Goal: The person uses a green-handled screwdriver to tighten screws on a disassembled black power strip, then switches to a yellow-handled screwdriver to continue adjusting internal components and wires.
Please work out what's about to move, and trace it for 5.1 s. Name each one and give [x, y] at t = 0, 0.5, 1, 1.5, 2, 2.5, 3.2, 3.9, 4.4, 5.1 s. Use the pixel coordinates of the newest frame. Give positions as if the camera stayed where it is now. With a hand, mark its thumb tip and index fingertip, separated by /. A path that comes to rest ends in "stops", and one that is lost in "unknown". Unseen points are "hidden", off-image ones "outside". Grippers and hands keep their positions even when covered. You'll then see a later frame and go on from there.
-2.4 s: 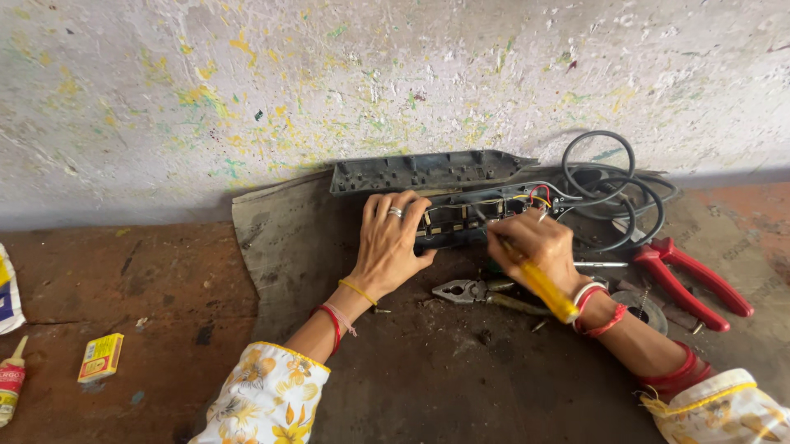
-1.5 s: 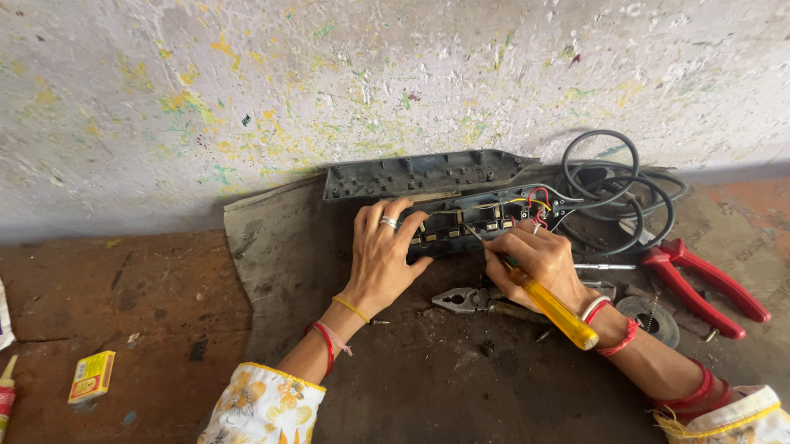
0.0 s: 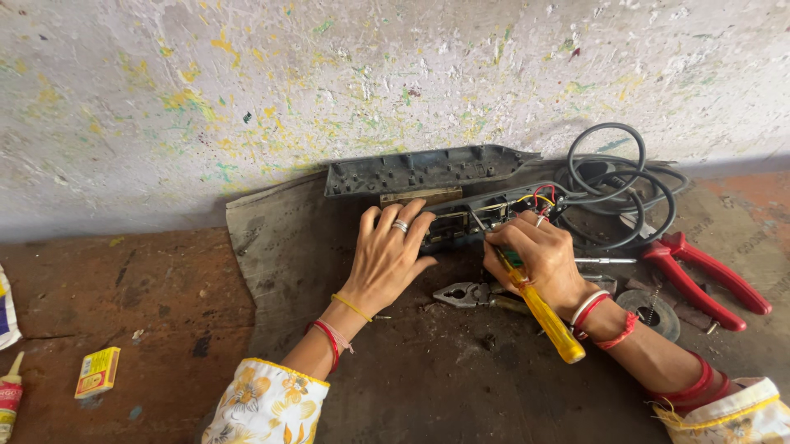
yellow-handled screwdriver: [536, 303] [530, 295] [529, 318] [529, 315] [518, 320] [527, 311] [537, 311] [544, 302] [536, 291] [550, 273]
open black power strip base with cord: [481, 216] [476, 219] [480, 217] [481, 216] [478, 216] [479, 217] [476, 217] [462, 213] [462, 211] [466, 207]
thin wire strip with brass contacts: [469, 212] [462, 214] [468, 215] [466, 214] [466, 214] [464, 215] [463, 215] [449, 209] [452, 207] [455, 203]
left hand: [432, 263]/[428, 215] [416, 263]/[409, 203] [416, 254]/[414, 199] [416, 255]/[413, 203] [414, 253]/[413, 202] [415, 255]/[413, 205] [415, 254]/[413, 204] [400, 246]/[392, 200] [403, 245]/[395, 199] [400, 210]/[396, 194]
right hand: [492, 249]/[496, 241] [486, 243]/[491, 234] [476, 256]/[488, 257] [487, 247]/[499, 252] [479, 261]/[488, 261] [491, 247]/[502, 253] [487, 248]/[499, 251] [506, 245]/[511, 244] [505, 231]/[516, 236] [509, 212]/[520, 216]

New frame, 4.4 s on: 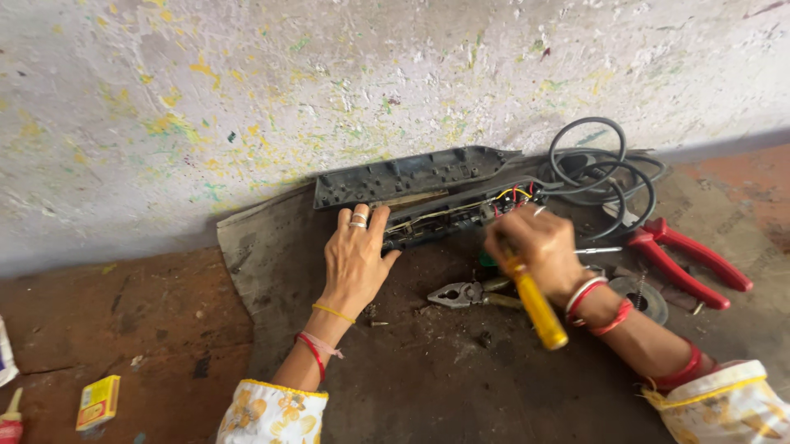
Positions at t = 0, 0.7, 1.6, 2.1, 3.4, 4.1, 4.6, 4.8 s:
yellow-handled screwdriver: [527, 290] [539, 271] [533, 289] [536, 290] [498, 309] [509, 303] [499, 304] [526, 297]
open black power strip base with cord: [449, 216] [453, 212] [454, 219] [483, 214] stops
thin wire strip with brass contacts: [439, 212] [442, 209] [438, 207] [470, 214] stops
left hand: [395, 253]/[383, 209] [389, 219]/[384, 204] [385, 256]/[366, 239] [417, 254]/[393, 241] [416, 261]/[387, 239] stops
right hand: [493, 233]/[503, 237] [495, 214]/[506, 217] [479, 233]/[492, 233] [481, 251]/[487, 246] [469, 262]/[472, 264] [469, 254]/[481, 259] [450, 272]/[459, 269] [476, 255]/[488, 257]

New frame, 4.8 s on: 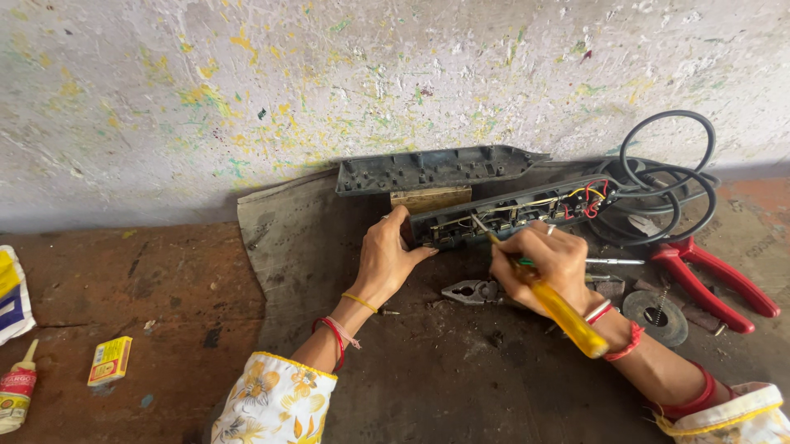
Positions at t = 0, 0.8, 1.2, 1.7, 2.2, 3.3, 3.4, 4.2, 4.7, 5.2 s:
yellow-handled screwdriver: [548, 296] [534, 305] [519, 296] [539, 303] [518, 310] [531, 300] [521, 305] [525, 309] [543, 295] [535, 298]
left hand: [432, 252]/[407, 224] [433, 252]/[406, 224] [433, 252]/[406, 225] [432, 251]/[405, 228] [432, 252]/[405, 228] [433, 251]/[406, 226] [433, 252]/[406, 227] [434, 253]/[407, 226] [431, 251]/[407, 218] [421, 246]/[400, 210]
right hand: [499, 250]/[512, 253] [490, 260]/[505, 266] [474, 266]/[477, 253] [493, 256]/[504, 261] [476, 273]/[484, 271] [488, 256]/[498, 260] [479, 267]/[484, 267] [486, 260]/[494, 267] [515, 242]/[532, 260] [501, 243]/[516, 259]

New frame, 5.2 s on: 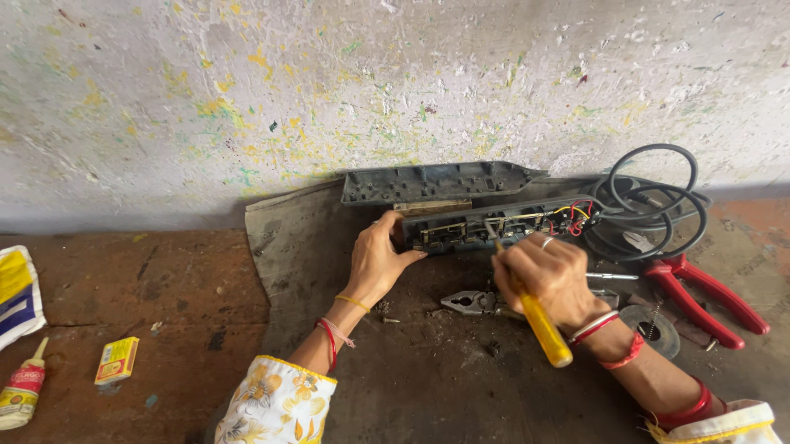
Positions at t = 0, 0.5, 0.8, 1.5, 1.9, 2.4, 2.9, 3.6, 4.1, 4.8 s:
yellow-handled screwdriver: [533, 308] [517, 310] [513, 307] [505, 295] [516, 297] [522, 290] [514, 289] [566, 240] [553, 270] [541, 284]
left hand: [423, 255]/[403, 219] [439, 254]/[441, 227] [431, 252]/[442, 222] [440, 264]/[444, 221] [442, 264]/[444, 225] [440, 262]/[444, 226] [440, 261]/[446, 228] [444, 265]/[450, 233] [446, 267]/[448, 230] [429, 245]/[422, 222]
right hand: [501, 254]/[515, 269] [490, 277]/[501, 274] [486, 269]/[487, 262] [480, 270]/[481, 256] [483, 263]/[485, 257] [483, 258]/[493, 254] [476, 255]/[486, 251] [516, 229]/[513, 226] [499, 249]/[502, 240] [492, 258]/[495, 252]

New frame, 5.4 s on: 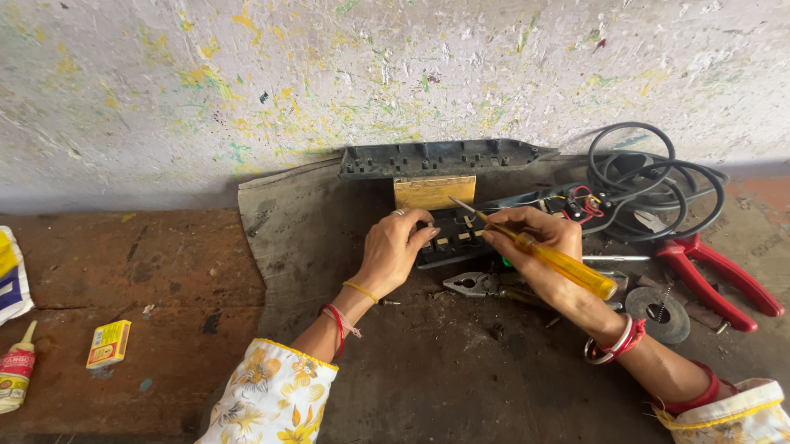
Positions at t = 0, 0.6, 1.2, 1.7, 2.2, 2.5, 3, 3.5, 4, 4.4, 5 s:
yellow-handled screwdriver: [544, 254] [543, 251] [486, 331] [518, 266] [537, 276] [627, 220] [648, 191] [656, 169] [625, 207] [610, 158] [610, 158]
thin wire strip with brass contacts: [489, 211] [492, 215] [489, 214] [492, 212] [494, 202] [489, 200] [493, 202] [504, 190] [504, 193] [510, 191] [515, 195]
left hand: [434, 231]/[425, 222] [427, 229]/[432, 225] [425, 231]/[429, 230] [435, 256]/[432, 226] [441, 256]/[432, 229] [430, 229]/[418, 201] [447, 210]/[442, 192] [449, 183]/[456, 162] [452, 201]/[446, 192] [457, 199]/[459, 194] [461, 201]/[463, 196]
right hand: [490, 234]/[493, 217] [484, 241]/[487, 239] [472, 297]/[454, 282] [467, 258]/[468, 242] [485, 246]/[487, 233] [564, 182]/[552, 198] [598, 162]/[590, 189] [633, 149]/[636, 187] [592, 190]/[629, 203] [561, 203]/[556, 185] [551, 231]/[558, 191]

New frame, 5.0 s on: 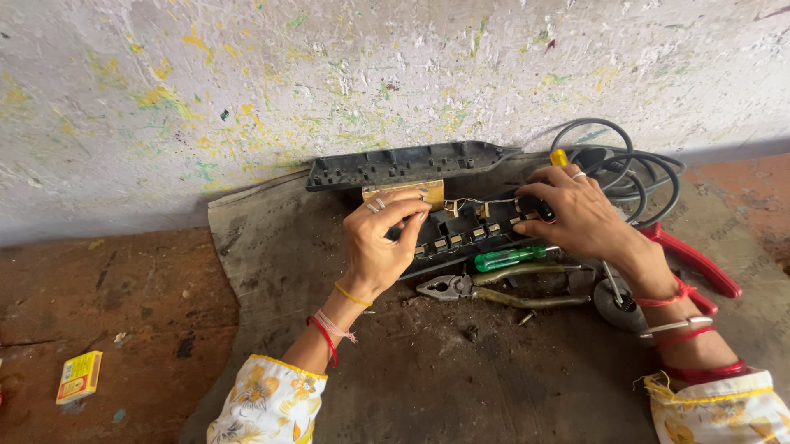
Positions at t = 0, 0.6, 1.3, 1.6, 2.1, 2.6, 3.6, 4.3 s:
open black power strip base with cord: [483, 231] [467, 215] [471, 216] [473, 218] [473, 233] [472, 234] [460, 235] [460, 235]
thin wire strip with brass contacts: [468, 201] [457, 198] [478, 212] [472, 196] [498, 164] [535, 113] [464, 181] [450, 203]
left hand: [422, 209]/[424, 204] [399, 222]/[406, 195] [430, 239]/[430, 238] [423, 219]/[417, 208] [436, 249]/[393, 167] [414, 242]/[404, 223] [402, 205]/[406, 191] [396, 203]/[406, 186]
right hand: [517, 232]/[522, 192] [507, 218]/[526, 189] [521, 208]/[527, 193] [532, 188]/[534, 187] [541, 186]/[540, 177] [543, 183]/[535, 183] [524, 194]/[525, 188] [504, 217]/[502, 200]

